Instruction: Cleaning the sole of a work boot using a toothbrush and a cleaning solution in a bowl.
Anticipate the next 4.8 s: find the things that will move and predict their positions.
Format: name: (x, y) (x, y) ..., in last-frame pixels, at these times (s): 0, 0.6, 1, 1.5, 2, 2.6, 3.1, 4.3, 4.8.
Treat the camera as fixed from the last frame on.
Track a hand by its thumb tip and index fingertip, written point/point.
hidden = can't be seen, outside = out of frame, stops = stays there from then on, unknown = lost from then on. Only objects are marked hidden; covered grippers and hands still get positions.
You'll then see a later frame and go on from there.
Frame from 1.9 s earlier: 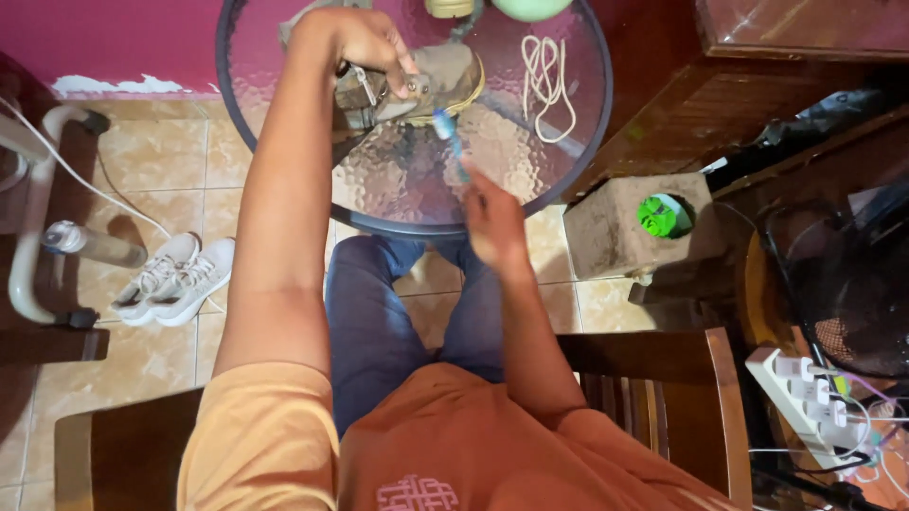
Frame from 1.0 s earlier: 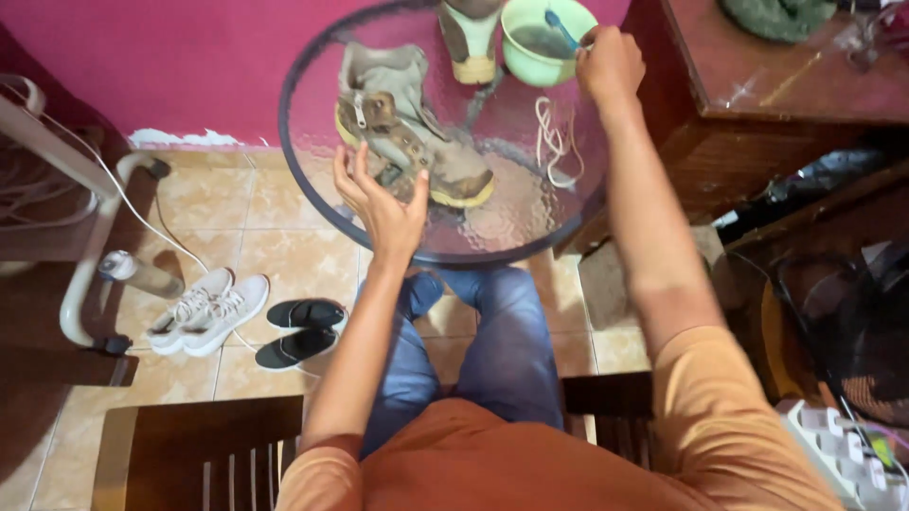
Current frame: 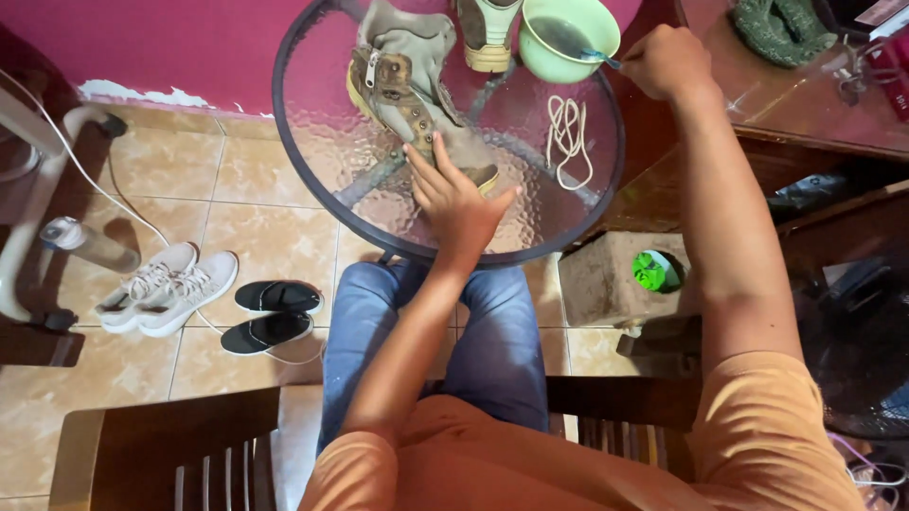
unlaced tan work boot: (416, 108) (413, 124) (422, 138) (423, 136) (436, 144) (426, 143) (427, 114) (434, 109) (436, 108)
blue toothbrush: (605, 60) (641, 69) (555, 192) (490, 195) (453, 187) (508, 220) (503, 190) (449, 174) (444, 165)
left hand: (522, 188)/(436, 137) (486, 192)/(397, 138) (403, 191)/(404, 131) (483, 171)/(490, 157) (477, 117)/(481, 123) (464, 171)/(467, 158) (468, 196)/(383, 130) (448, 195)/(369, 122) (452, 192)/(390, 136)
right hand: (625, 67)/(622, 60) (658, 77)/(655, 73) (579, 215)/(573, 201) (512, 197)/(519, 194) (471, 192)/(498, 217) (526, 224)/(530, 224) (527, 211)/(521, 201) (481, 199)/(481, 215) (470, 198)/(453, 172)

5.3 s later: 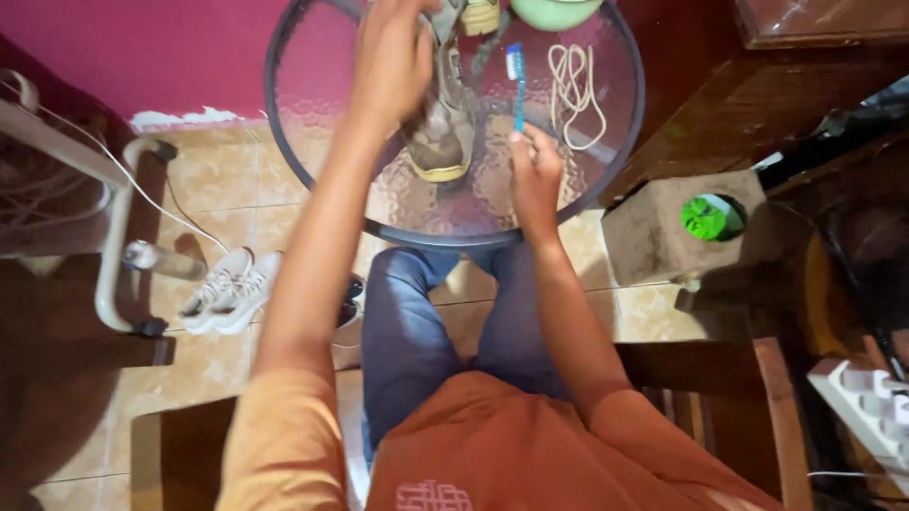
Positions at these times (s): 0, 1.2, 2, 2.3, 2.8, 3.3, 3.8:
unlaced tan work boot: (442, 92) (455, 142) (444, 115) (442, 121) (440, 117) stops
blue toothbrush: (518, 99) (512, 117) (460, 161) (459, 161) (448, 150) (450, 163) (453, 146)
left hand: (416, 33)/(435, 10) (463, 122)/(465, 108) (488, 199)/(392, 145) (480, 199)/(389, 145) (478, 185)/(383, 142) (459, 217)/(424, 144) (406, 131)/(418, 144)
right hand: (517, 137)/(516, 125) (475, 143)/(508, 117) (494, 184)/(475, 164) (490, 172)/(474, 160) (466, 168)/(453, 149) (489, 188)/(473, 174) (491, 167)/(471, 149)

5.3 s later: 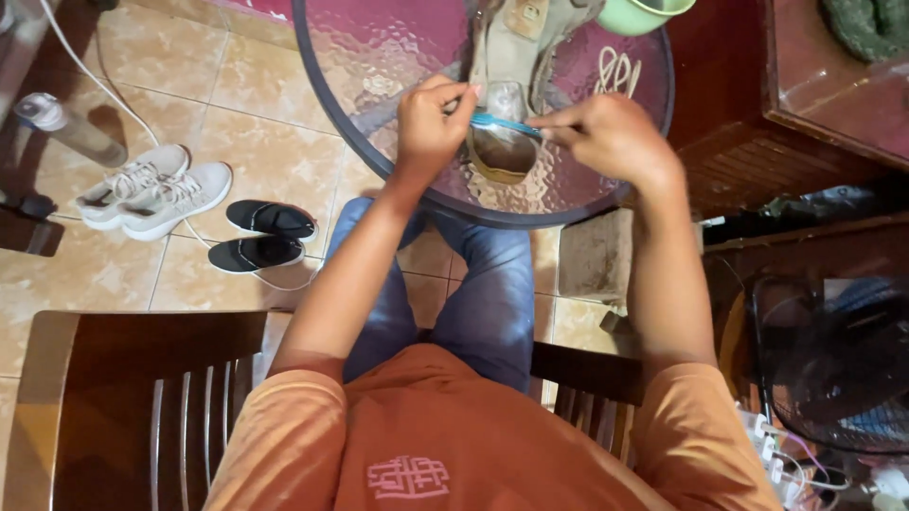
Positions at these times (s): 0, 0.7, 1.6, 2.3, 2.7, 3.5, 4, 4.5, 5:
unlaced tan work boot: (511, 71) (513, 73) (566, 96) (562, 94) (562, 97) (559, 92) (553, 88) (556, 88) (559, 80)
blue toothbrush: (514, 128) (520, 129) (589, 179) (586, 186) (588, 188) (588, 157) (593, 174) (587, 159) (581, 165)
left hand: (475, 89)/(478, 90) (479, 86)/(479, 98) (539, 92)/(530, 86) (538, 98)/(517, 83) (537, 97)/(522, 94) (534, 92)/(523, 92) (522, 88)/(510, 94) (531, 84)/(511, 103) (530, 85)/(508, 101)
right hand: (548, 135)/(525, 124) (558, 149)/(539, 134) (629, 207)/(606, 188) (626, 204)/(606, 190) (626, 201)/(606, 192) (618, 179)/(602, 167) (623, 200)/(609, 183) (607, 191)/(602, 169) (603, 194)/(593, 172)

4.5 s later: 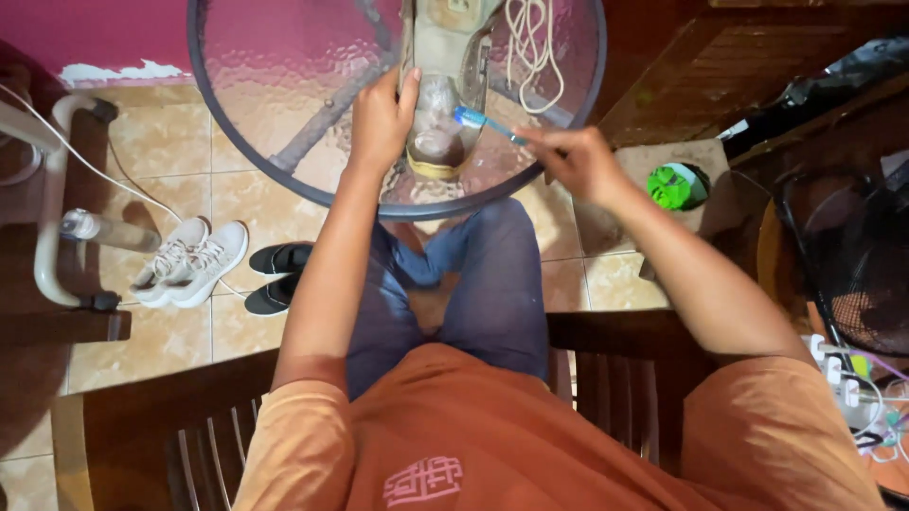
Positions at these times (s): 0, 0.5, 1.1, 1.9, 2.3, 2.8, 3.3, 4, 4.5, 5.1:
unlaced tan work boot: (445, 68) (443, 61) (438, 72) (429, 57) (431, 60) (432, 53) (431, 54) (425, 51) (427, 51) (418, 49)
blue toothbrush: (497, 128) (488, 136) (487, 127) (496, 140) (490, 144) (480, 119) (470, 144) (474, 134) (483, 119) (476, 136)
left hand: (415, 74)/(409, 97) (413, 75)/(404, 97) (406, 71)/(406, 89) (394, 77)/(391, 88) (394, 77)/(391, 75) (401, 72)/(396, 72) (393, 76)/(389, 78) (393, 70)/(390, 77) (393, 69)/(393, 82) (383, 67)/(378, 97)
right hand: (529, 152)/(516, 132) (518, 158)/(505, 139) (518, 148)/(518, 162) (525, 153)/(514, 149) (526, 156)/(516, 150) (511, 136)/(499, 138) (499, 159)/(490, 157) (506, 147)/(494, 141) (508, 131)/(500, 129) (513, 148)/(506, 156)

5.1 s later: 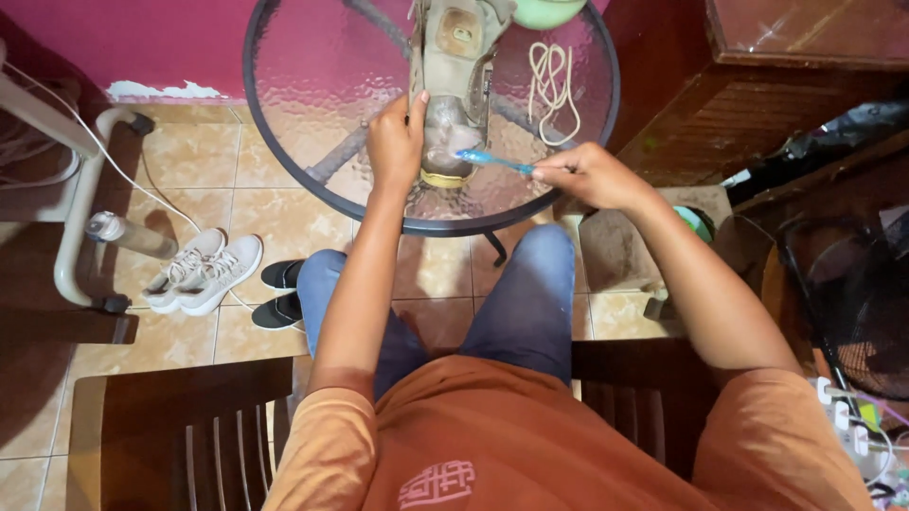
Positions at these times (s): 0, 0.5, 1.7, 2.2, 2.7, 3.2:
blue toothbrush: (501, 162) (496, 148) (557, 134) (566, 184) hidden hidden
left hand: (422, 95)/(413, 122) (440, 237)/(422, 232) (459, 329)/(453, 324) (462, 355)/(444, 356) (448, 319)/(448, 316) (459, 322)/(450, 324)
right hand: (535, 175)/(528, 182) (524, 168)/(517, 165) (579, 149)/(572, 148) (605, 202)/(596, 211) unknown

